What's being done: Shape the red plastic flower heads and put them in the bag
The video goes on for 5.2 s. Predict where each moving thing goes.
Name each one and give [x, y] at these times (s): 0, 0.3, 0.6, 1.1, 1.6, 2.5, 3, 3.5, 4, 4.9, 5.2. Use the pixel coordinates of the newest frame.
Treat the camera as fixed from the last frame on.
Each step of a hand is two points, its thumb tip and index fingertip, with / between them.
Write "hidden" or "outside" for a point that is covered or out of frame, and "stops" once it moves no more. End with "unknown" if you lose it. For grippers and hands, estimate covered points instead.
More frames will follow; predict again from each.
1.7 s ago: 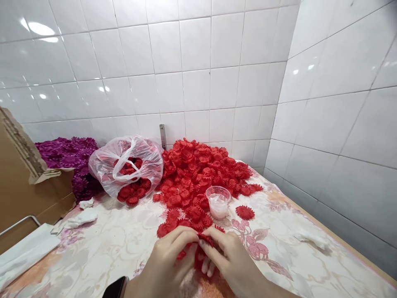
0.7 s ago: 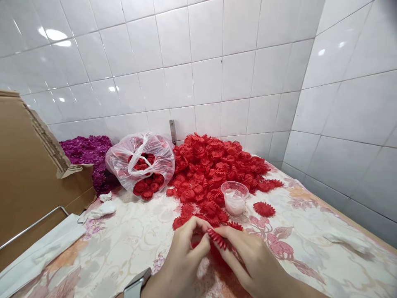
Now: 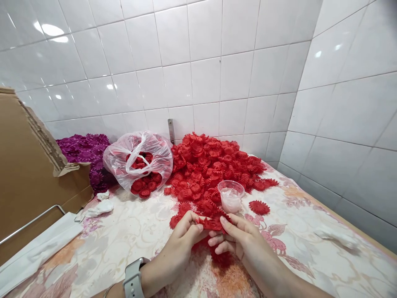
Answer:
stack of red plastic flower heads: [214, 224] [221, 223] [225, 215] [222, 225] [233, 208] [224, 214] [215, 232] [214, 231] [210, 227] [222, 218] [216, 224]
red plastic flower head: hidden hidden hidden hidden hidden hidden hidden hidden hidden [195, 216] [197, 225]
left hand: [205, 222]/[206, 228] [200, 219]/[197, 225] [190, 219]/[193, 210] [202, 230]/[209, 231] [216, 260]/[223, 250] [204, 228]/[211, 224] [206, 234]/[209, 233] [212, 234]/[214, 232] [207, 225]/[207, 231] [203, 214]/[197, 221] [202, 223]/[195, 222]
right hand: [214, 216]/[215, 224] [218, 213]/[216, 221] [220, 208]/[219, 212] [218, 225]/[210, 219] [228, 211]/[219, 203] [221, 213]/[212, 208] [214, 233]/[219, 245] [219, 238]/[223, 238] [209, 229]/[213, 239] [216, 214]/[216, 225] [212, 219]/[210, 223]

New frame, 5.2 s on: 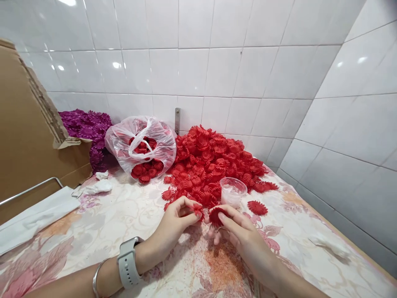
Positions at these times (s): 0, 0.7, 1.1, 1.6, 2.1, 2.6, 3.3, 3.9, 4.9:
stack of red plastic flower heads: [217, 216] [215, 219] [217, 221] [217, 229] [211, 222] [217, 231] [224, 222] [226, 213] [221, 236]
red plastic flower head: hidden hidden hidden hidden hidden hidden [206, 221] [183, 206] hidden
left hand: [203, 213]/[196, 211] [212, 228]/[219, 230] [214, 231]/[221, 237] [213, 231]/[212, 235] [206, 217]/[205, 223] [216, 234]/[211, 238] [209, 215]/[208, 227] [191, 208]/[192, 208] [217, 240]/[219, 239]
right hand: [214, 211]/[211, 214] [211, 221]/[203, 220] [216, 223]/[206, 222] [216, 230]/[214, 237] [214, 223]/[208, 226] [216, 232]/[215, 238] [212, 217]/[214, 227] [217, 210]/[216, 213] [217, 238]/[228, 245]

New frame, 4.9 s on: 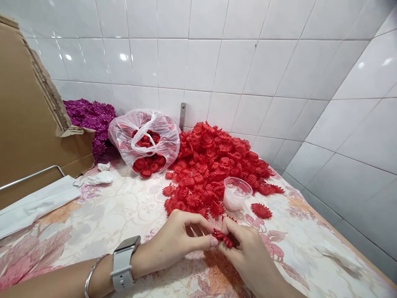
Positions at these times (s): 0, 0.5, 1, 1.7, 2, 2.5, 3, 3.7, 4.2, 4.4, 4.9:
stack of red plastic flower heads: [223, 238] [217, 224] [230, 219] [225, 228] [240, 215] [215, 228] [197, 218] [198, 220] [198, 213] [195, 217] [203, 232]
red plastic flower head: hidden hidden [216, 227] [209, 246] [203, 243] [192, 238] [192, 238] hidden hidden hidden hidden
left hand: [219, 241]/[220, 240] [209, 226]/[206, 233] [213, 220]/[207, 224] [217, 232]/[210, 246] [217, 227]/[214, 244] [214, 243]/[216, 213] [206, 211]/[211, 220] [212, 213]/[207, 230] [210, 210]/[204, 227] [207, 210]/[199, 231] [214, 218]/[196, 246]
right hand: [218, 239]/[229, 247] [217, 228]/[212, 236] [223, 218]/[220, 224] [214, 225]/[215, 236] [224, 211]/[225, 222] [221, 231]/[209, 234] [213, 230]/[217, 237] [219, 222]/[218, 237] stops

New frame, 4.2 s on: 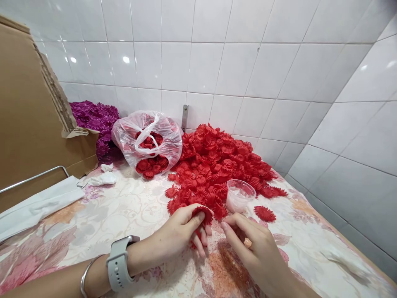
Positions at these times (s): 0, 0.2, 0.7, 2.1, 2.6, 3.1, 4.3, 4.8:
stack of red plastic flower heads: [202, 215] [200, 219] [208, 234] [216, 240] [210, 260] [207, 262] [228, 226] [206, 222]
left hand: [215, 212]/[208, 229] [211, 212]/[203, 233] [218, 220]/[201, 248] [217, 221]/[219, 216] [244, 184]/[242, 192] [249, 193]/[246, 190] [247, 176]/[240, 183] [223, 218]/[213, 230]
right hand: [224, 223]/[223, 238] [224, 224]/[223, 238] [222, 224]/[221, 240] [225, 238]/[221, 245] [226, 257]/[215, 262] [221, 259]/[213, 266] [227, 226]/[233, 236] [222, 220]/[224, 234]

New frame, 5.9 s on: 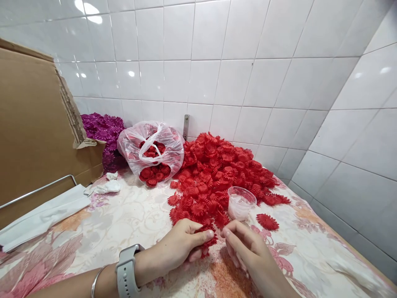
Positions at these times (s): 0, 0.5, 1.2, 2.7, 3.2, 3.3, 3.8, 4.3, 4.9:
stack of red plastic flower heads: [208, 237] [211, 245] [218, 247] [209, 235] [214, 243] [214, 244] [210, 251] [210, 251] [217, 245]
left hand: [218, 230]/[202, 251] [223, 251]/[218, 267] [225, 251]/[221, 271] [217, 228]/[206, 260] [223, 241]/[218, 273] [221, 241]/[216, 270] [222, 240]/[200, 268] [223, 259]/[201, 281] [223, 235]/[222, 270]
right hand: [220, 229]/[225, 245] [212, 260]/[210, 249] [224, 243]/[215, 240] [233, 235]/[227, 227] [219, 237]/[219, 249] [218, 238]/[219, 250] [217, 248]/[213, 253] [210, 262]/[217, 271] [223, 234]/[227, 244]

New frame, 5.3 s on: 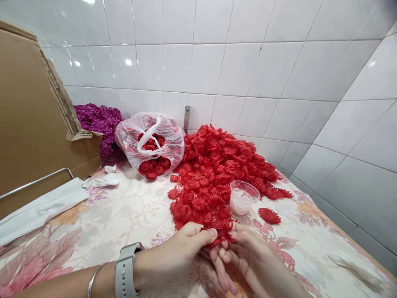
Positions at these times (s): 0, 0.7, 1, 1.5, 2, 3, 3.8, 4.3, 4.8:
stack of red plastic flower heads: [218, 237] [214, 234] [210, 236] [214, 243] [212, 245] [218, 245] [212, 236] [213, 235] [223, 240]
left hand: [222, 228]/[217, 263] [223, 230]/[229, 245] [224, 227]/[222, 257] [227, 234]/[207, 275] [226, 242]/[205, 264] [233, 250]/[216, 276] [224, 224]/[225, 252] [217, 246]/[213, 239] [222, 250]/[223, 247]
right hand: [225, 230]/[230, 240] [230, 225]/[234, 229] [231, 237]/[228, 241] [227, 246]/[220, 240] [221, 248]/[221, 247] [223, 245]/[229, 253] [234, 218]/[242, 231] [226, 240]/[223, 246] [221, 234]/[220, 243]

